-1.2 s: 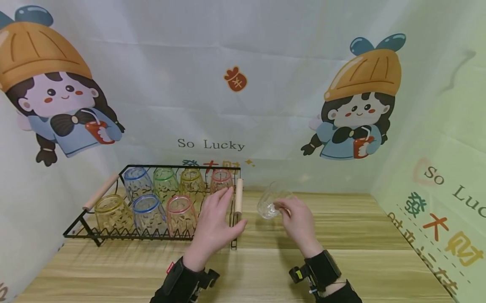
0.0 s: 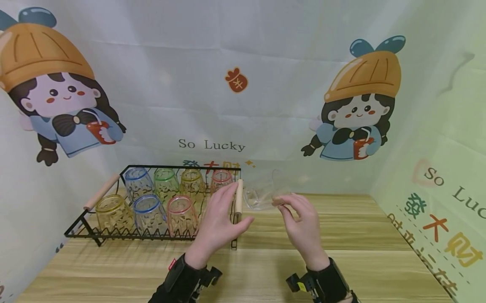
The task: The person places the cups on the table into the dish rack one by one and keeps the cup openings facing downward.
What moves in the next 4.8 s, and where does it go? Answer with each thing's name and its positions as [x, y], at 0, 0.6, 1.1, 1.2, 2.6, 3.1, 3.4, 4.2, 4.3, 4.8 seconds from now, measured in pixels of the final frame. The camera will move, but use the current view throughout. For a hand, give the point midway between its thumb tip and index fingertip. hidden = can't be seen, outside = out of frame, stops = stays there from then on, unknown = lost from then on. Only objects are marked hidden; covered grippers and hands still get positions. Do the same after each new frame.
clear glass cup: [264, 192] [260, 194] [259, 196] [258, 196] [243, 198] [233, 197] [228, 196] [218, 199] stops
left hand: [240, 196] [241, 195] [242, 195] [242, 195] [231, 192] [224, 191] [220, 190] [212, 190] stops
right hand: [267, 200] [266, 203] [266, 203] [266, 203] [269, 204] [272, 206] [274, 207] [280, 212] stops

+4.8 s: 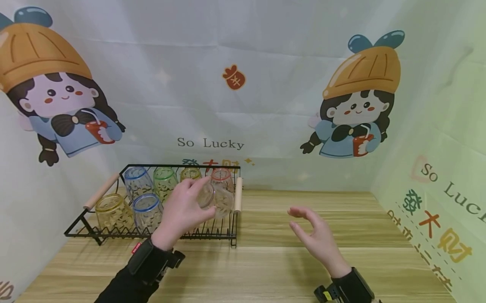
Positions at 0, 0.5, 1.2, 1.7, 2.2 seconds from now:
clear glass cup: [215, 200] [217, 206] [218, 210] stops
left hand: [208, 189] [212, 192] [215, 196] [217, 198] [218, 199]
right hand: [280, 212] [279, 215] [279, 222] stops

